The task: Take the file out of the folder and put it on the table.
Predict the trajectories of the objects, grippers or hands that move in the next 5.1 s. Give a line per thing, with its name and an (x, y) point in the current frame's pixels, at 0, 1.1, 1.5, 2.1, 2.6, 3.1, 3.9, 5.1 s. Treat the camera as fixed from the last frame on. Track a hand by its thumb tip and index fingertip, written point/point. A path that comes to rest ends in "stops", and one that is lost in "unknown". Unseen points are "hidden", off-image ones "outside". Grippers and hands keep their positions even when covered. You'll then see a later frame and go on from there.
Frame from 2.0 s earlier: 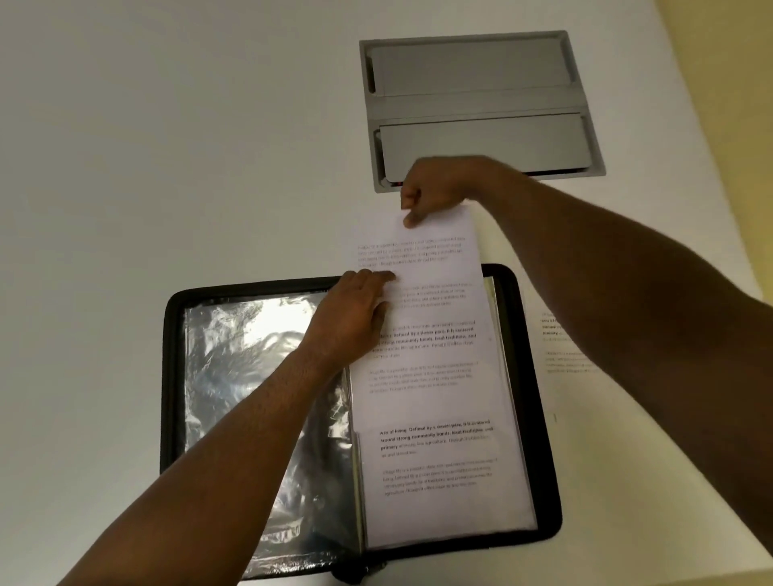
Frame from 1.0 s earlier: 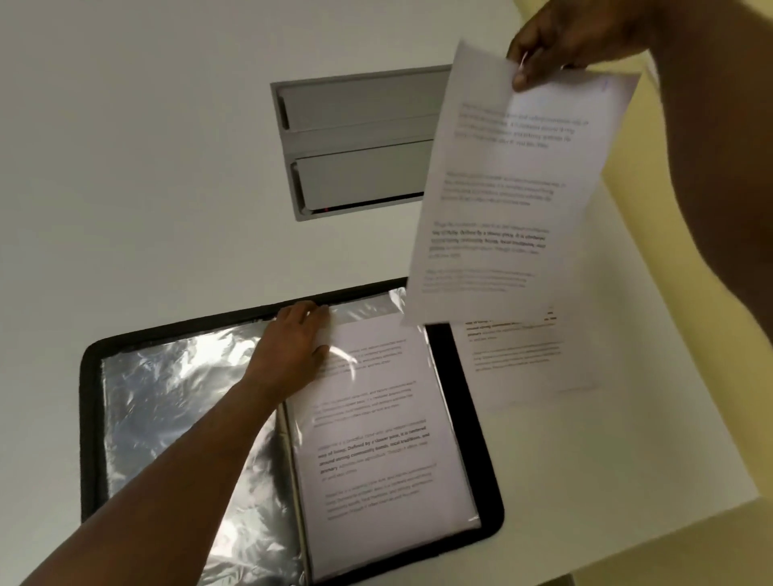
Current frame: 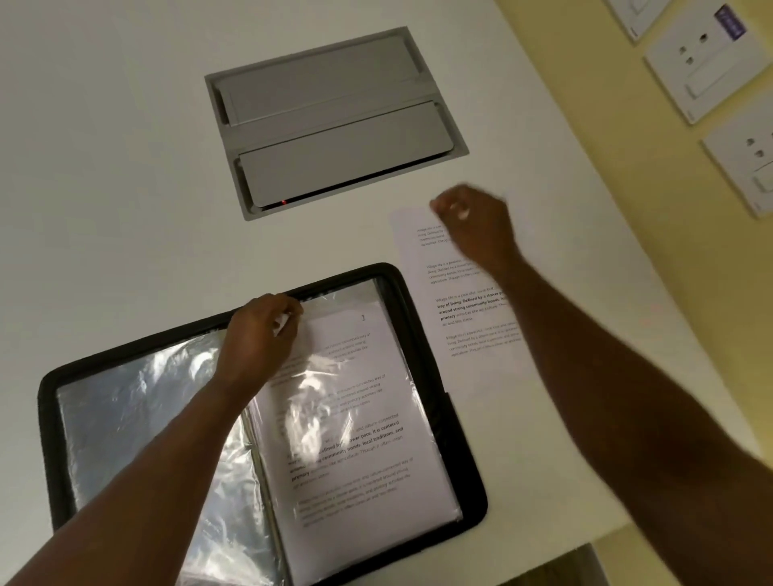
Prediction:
printed paper sheet: (347, 433) (347, 433) (347, 433) (347, 433) (347, 433) (331, 429) stops
clear plastic sleeve: (344, 417) (342, 451) (223, 502) (174, 507) (160, 502) stops
clear plastic sleeve: hidden hidden (331, 447) (331, 447) (331, 447) (318, 438) (319, 432) (309, 433)
left hand: (292, 318)/(299, 314) (332, 398)/(325, 385) (201, 410)/(207, 410) (118, 451)/(85, 424) (239, 465)/(227, 430) (266, 447)/(245, 400) (245, 330)/(249, 317) (250, 347)/(255, 345)
right hand: (435, 204)/(438, 207) (387, 401)/(389, 393) (258, 459)/(278, 425) (363, 504)/(404, 458) (363, 495)/(399, 449) (361, 463)/(421, 417) (344, 385)/(380, 350) (281, 317)/(275, 332)

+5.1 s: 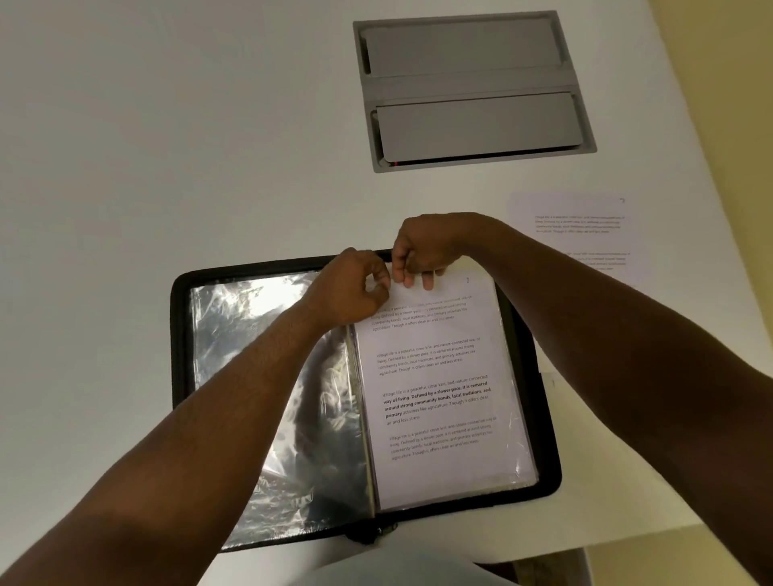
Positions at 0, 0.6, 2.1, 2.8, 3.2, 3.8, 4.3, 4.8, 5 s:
printed paper sheet: (435, 384) (438, 387) (434, 389) hidden hidden hidden (580, 283) (588, 278) (588, 278)
clear plastic sleeve: (435, 377) (438, 379) (436, 388) hidden hidden hidden (441, 379) (385, 379) (332, 398)
left hand: (380, 289)/(385, 289) (380, 295)/(381, 295) (400, 323)/(395, 287) unknown
right hand: (412, 269)/(402, 281) (428, 296)/(429, 266) (418, 301)/(419, 288) unknown

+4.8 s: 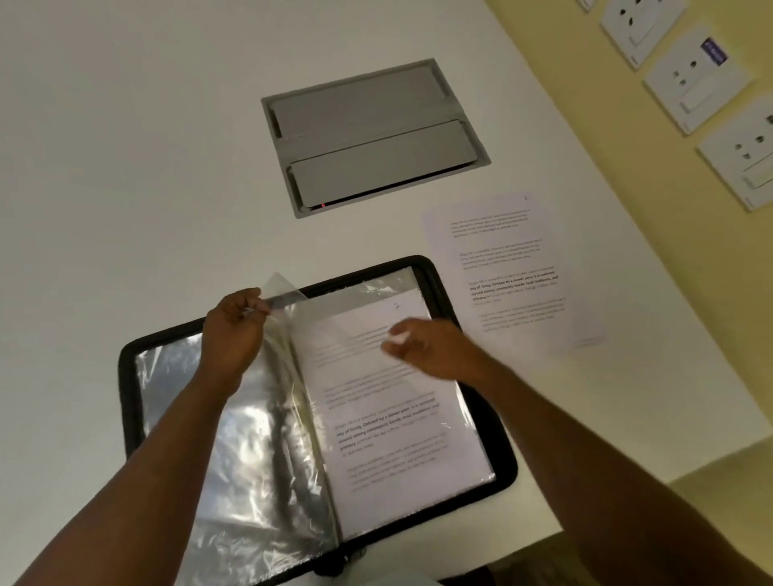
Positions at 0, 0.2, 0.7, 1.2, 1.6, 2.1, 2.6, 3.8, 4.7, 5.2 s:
printed paper sheet: (389, 405) (389, 405) (389, 405) (389, 405) (368, 414) (384, 406) (386, 401) (382, 402) (376, 362) (349, 143)
clear plastic sleeve: (332, 405) (280, 432) (231, 461) (243, 446) (229, 440) stops
clear plastic sleeve: hidden (383, 393) (383, 393) (383, 393) (369, 401) (383, 395) stops
left hand: (258, 309)/(269, 300) (229, 332)/(232, 322) (139, 409)/(194, 416) (174, 466)/(138, 452) (228, 451)/(202, 419) (313, 409)/(300, 373) (320, 330)/(307, 297) (330, 309)/(328, 305) (331, 316)/(332, 304) (340, 306)/(331, 268)
right hand: (381, 348)/(389, 339) (319, 452)/(325, 403) (250, 526)/(251, 469) (382, 470)/(434, 427) (384, 466)/(442, 420) (401, 351)/(419, 336) (381, 271)/(387, 275) (343, 290)/(336, 301) (350, 278)/(355, 266) (390, 56)/(387, 52)

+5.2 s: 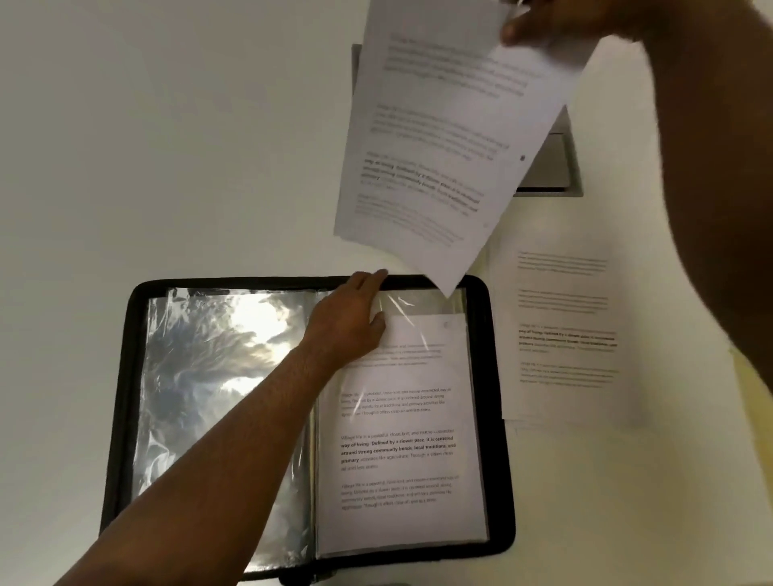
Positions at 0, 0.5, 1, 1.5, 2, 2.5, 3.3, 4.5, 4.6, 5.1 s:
printed paper sheet: (447, 133) (612, 239) (554, 326) (561, 327) stops
clear plastic sleeve: (401, 417) (401, 419) (396, 411) (339, 427) (222, 442) (234, 420) (222, 414) stops
left hand: (383, 311)/(384, 266) (386, 321)/(391, 318) (353, 306)/(377, 314) (292, 316)/(300, 311) (208, 349)/(192, 340) (160, 369)/(148, 352) (366, 369)/(354, 303) (371, 300)/(375, 293) (373, 300)/(376, 293) (364, 328)/(365, 326)
right hand: (540, 48)/(534, 41) (677, 142)/(672, 141) (578, 242)/(579, 230) (396, 397)/(385, 393) (158, 522)/(184, 444) (346, 443)/(379, 401) (404, 469)/(459, 445) (465, 312)/(473, 305) (442, 276)/(433, 268) (403, 323)/(401, 311)

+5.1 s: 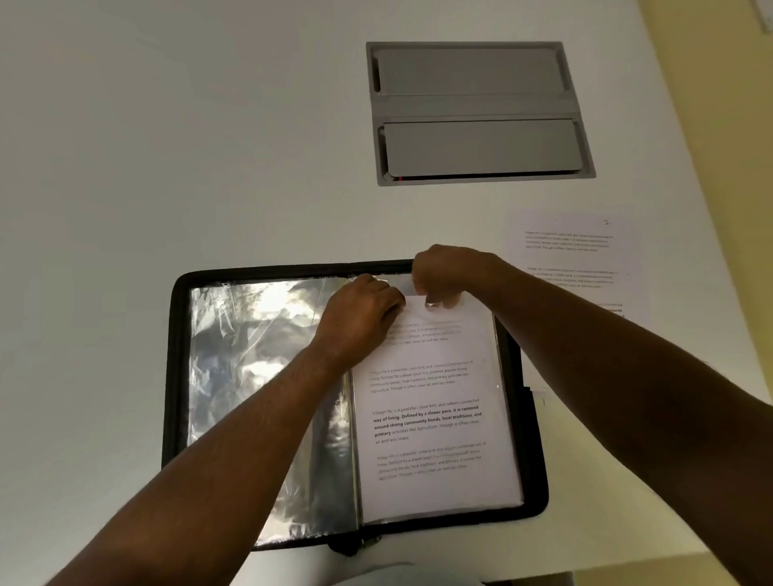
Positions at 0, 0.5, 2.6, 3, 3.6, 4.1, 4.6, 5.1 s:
printed paper sheet: (429, 401) (430, 403) hidden hidden (575, 296) stops
clear plastic sleeve: (429, 393) (430, 394) hidden hidden (353, 386) (260, 414) (270, 402) (263, 392)

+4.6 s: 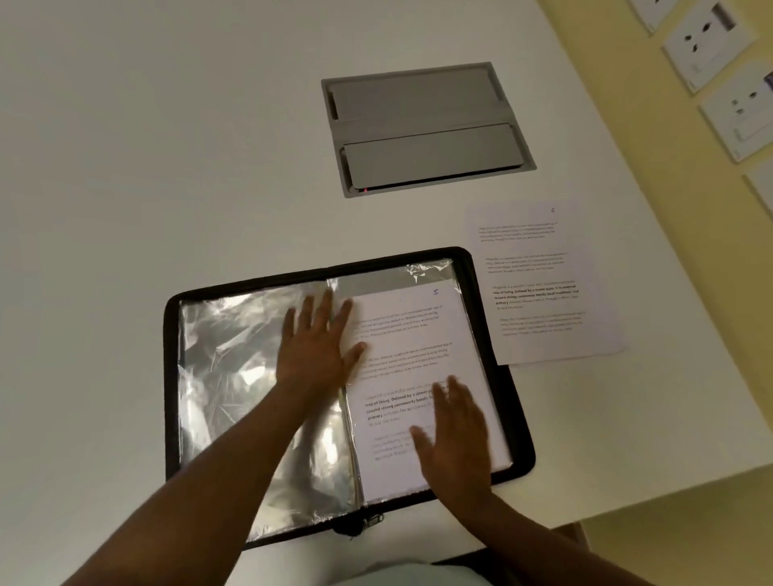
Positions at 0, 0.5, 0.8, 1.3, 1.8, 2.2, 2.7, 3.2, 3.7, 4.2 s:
left hand: (362, 341)/(344, 299) (266, 351)/(242, 321) (313, 329)/(290, 299) (367, 309)/(352, 266) (369, 286)/(369, 278) (381, 283)/(373, 281) (373, 290)/(374, 291) (372, 300)/(372, 299) (377, 309)/(374, 302) (380, 304)/(379, 299)
right hand: (415, 425)/(439, 385) (417, 426)/(476, 391) (416, 420)/(471, 381) (413, 417)/(481, 368) (444, 363)/(467, 360) (439, 274)/(452, 278) (386, 264)/(378, 273) (375, 275)/(375, 271) (411, 297)/(407, 273) (420, 279)/(411, 266)

